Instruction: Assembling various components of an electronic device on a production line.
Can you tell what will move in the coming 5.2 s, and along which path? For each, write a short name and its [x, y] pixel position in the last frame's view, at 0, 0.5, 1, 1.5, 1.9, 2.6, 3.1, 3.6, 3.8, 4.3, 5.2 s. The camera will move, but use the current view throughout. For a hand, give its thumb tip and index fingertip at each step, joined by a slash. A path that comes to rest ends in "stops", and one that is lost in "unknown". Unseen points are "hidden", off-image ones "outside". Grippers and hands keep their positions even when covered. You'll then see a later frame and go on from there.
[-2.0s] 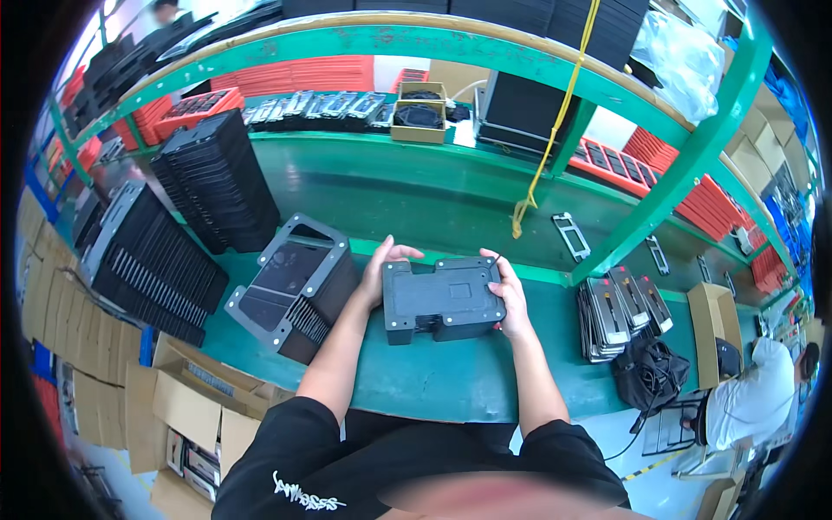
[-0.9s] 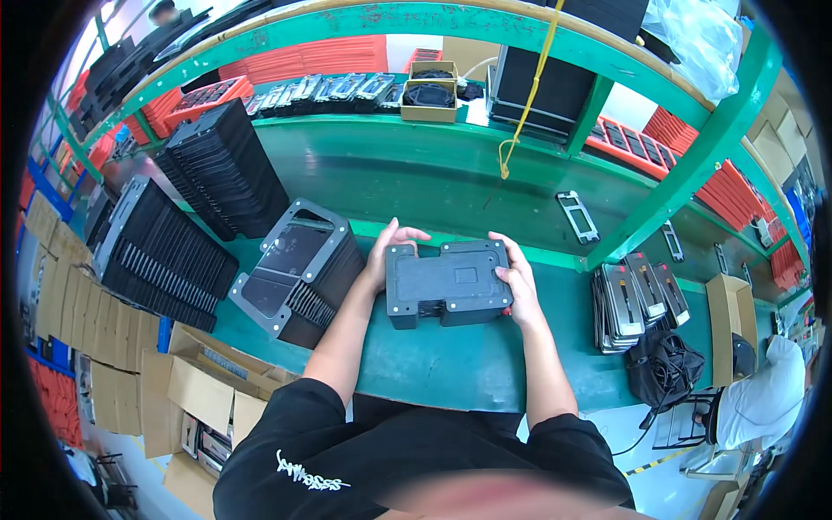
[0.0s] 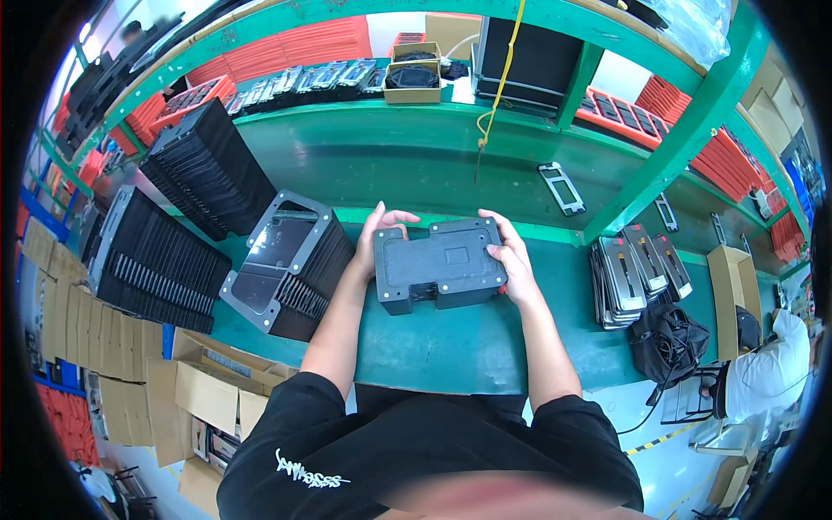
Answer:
silver phone mid-frame: [562, 187] [562, 187] [562, 187] [562, 187] [562, 187] [506, 182] [499, 193] [460, 258] [431, 270] [435, 269] [456, 274]

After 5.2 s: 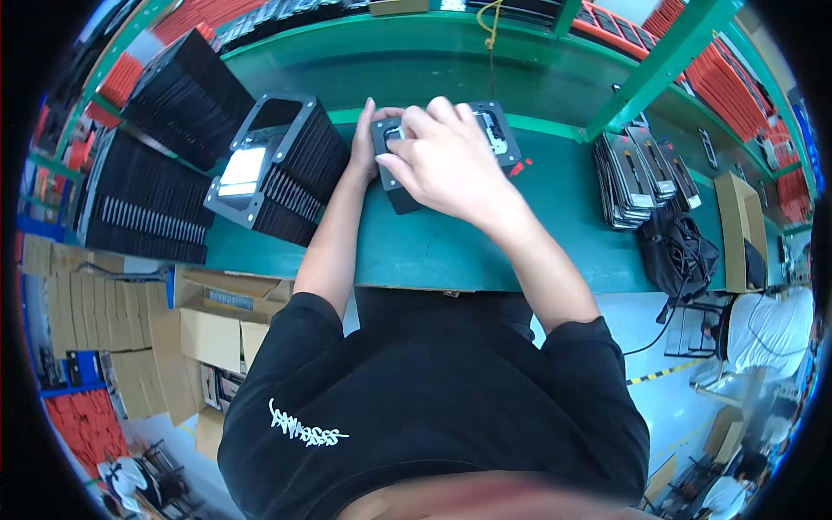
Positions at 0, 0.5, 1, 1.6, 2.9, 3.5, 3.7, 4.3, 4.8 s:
silver phone mid-frame: [449, 135] [467, 142] [467, 142] [467, 142] [467, 142] [467, 142] [467, 142] [467, 142] hidden
phone display panel with metal back: [630, 169] [630, 169] [628, 163] [500, 238] [390, 162] [457, 128] [467, 124] [456, 126] [461, 133]
left hand: [366, 102]/[405, 113] [331, 229]/[348, 224] [465, 264]/[474, 276] [482, 285]/[480, 228] [322, 189]/[419, 145] [435, 157]/[423, 89] [445, 150]/[435, 90] [442, 150]/[426, 92] [446, 159]/[436, 95]
right hand: [392, 158]/[414, 147] [593, 161]/[609, 144] [619, 193]/[625, 169] [505, 252]/[506, 220] [489, 147]/[457, 100] [527, 107]/[518, 92] [506, 102]/[505, 101] [490, 103]/[494, 113] [483, 132]/[499, 128]

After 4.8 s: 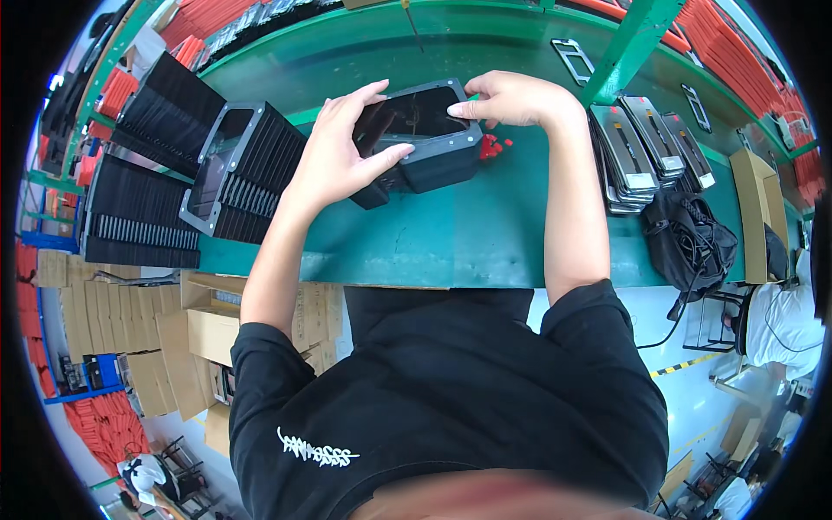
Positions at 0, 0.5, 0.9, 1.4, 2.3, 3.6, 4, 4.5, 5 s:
phone display panel with metal back: [410, 120] [407, 122] [399, 118] [402, 121] [404, 119] [407, 120] [371, 106] [207, 160] [213, 162]
black fixture tray with corner studs: [413, 130] [413, 130] [402, 123] [409, 126] [409, 128] [411, 127] [376, 108] [208, 166] [215, 165]
thin pick tool on a yellow cord: [407, 8] [407, 8] [407, 8] [407, 8] [407, 8] [352, 189] [326, 136] [457, 56] [460, 60]
left hand: [403, 150]/[385, 83] [398, 152]/[382, 84] [367, 141]/[354, 85] [349, 155]/[347, 108] [334, 151]/[346, 117] [374, 180]/[356, 123] [340, 155]/[328, 115] [217, 202]/[185, 187] [209, 210]/[171, 203]
right hand: [446, 116]/[472, 111] [442, 119]/[472, 116] [446, 118]/[477, 116] [441, 92]/[467, 96] [429, 21]/[436, 5] [357, 232]/[378, 228] [344, 167]/[342, 172] [470, 48]/[487, 77] [464, 27]/[459, 56]

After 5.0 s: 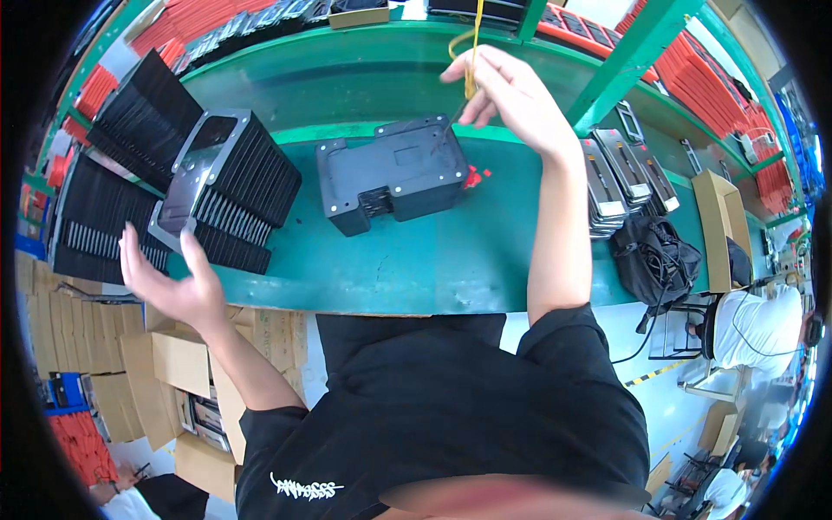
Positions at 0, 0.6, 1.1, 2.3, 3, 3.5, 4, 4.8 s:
silver phone mid-frame: hidden [449, 90] [460, 71] [385, 165] [404, 161] stops
phone display panel with metal back: [602, 178] [602, 178] [602, 178] [602, 178] [431, 232] [452, 277] [359, 236] [379, 143]
thin pick tool on a yellow cord: [468, 95] [410, 77] stops
left hand: [190, 225]/[150, 214] [359, 199]/[324, 135] [369, 213]/[315, 133] [350, 212]/[338, 157] [423, 290]/[423, 215] [448, 310]/[450, 255] [327, 249]/[377, 206] [372, 165]/[354, 108]
right hand: [470, 60]/[458, 88] [455, 84]/[461, 82] [482, 83]/[491, 85] [426, 163]/[443, 158] [466, 285]/[457, 256] [471, 258]/[458, 255] [491, 147]/[496, 141] [486, 113]/[471, 103]

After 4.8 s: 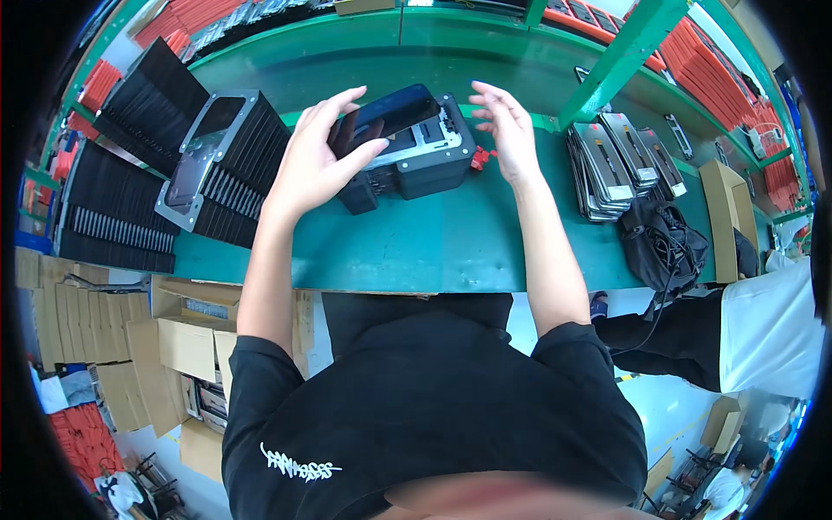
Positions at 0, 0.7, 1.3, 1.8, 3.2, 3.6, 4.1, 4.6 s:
phone display panel with metal back: [385, 120] [413, 130] [411, 131] [391, 133] [396, 141] [400, 142] [400, 144] [397, 151]
black fixture tray with corner studs: [406, 146] [406, 146] [406, 146] [393, 135] [396, 141] stops
left hand: [378, 141]/[359, 87] [399, 158]/[389, 93] [400, 162]/[386, 99] [352, 171]/[345, 121] [342, 167]/[350, 133] [344, 167]/[353, 133] [342, 172]/[349, 138] [340, 170]/[348, 142]
right hand: [490, 94]/[476, 84] [453, 125]/[453, 93] [454, 129]/[456, 93] [455, 137]/[448, 108] unknown

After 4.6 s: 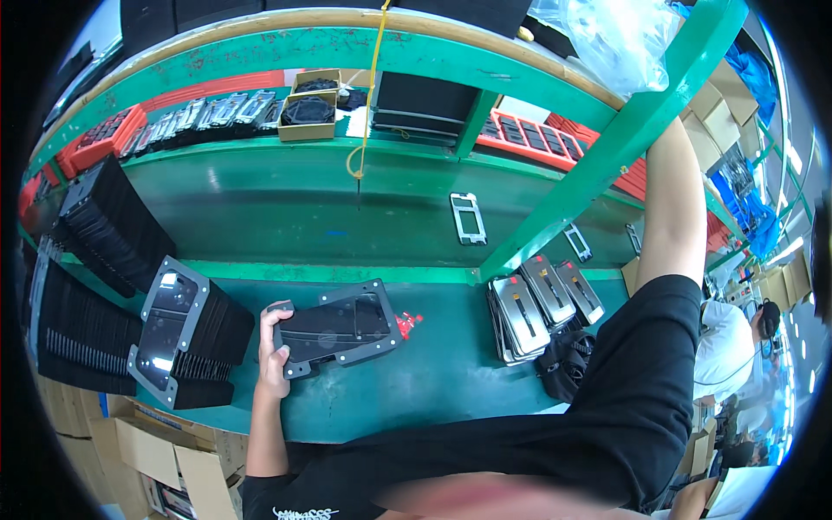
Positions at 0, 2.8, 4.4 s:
phone display panel with metal back: [333, 326] [332, 312] [317, 311]
black fixture tray with corner studs: [335, 331] [334, 318] [319, 318]
left hand: [285, 350]/[289, 312] [285, 343]/[288, 304] [270, 337]/[272, 300]
right hand: [629, 21]/[622, 17] [730, 58]/[720, 44] [626, 102]/[621, 87]

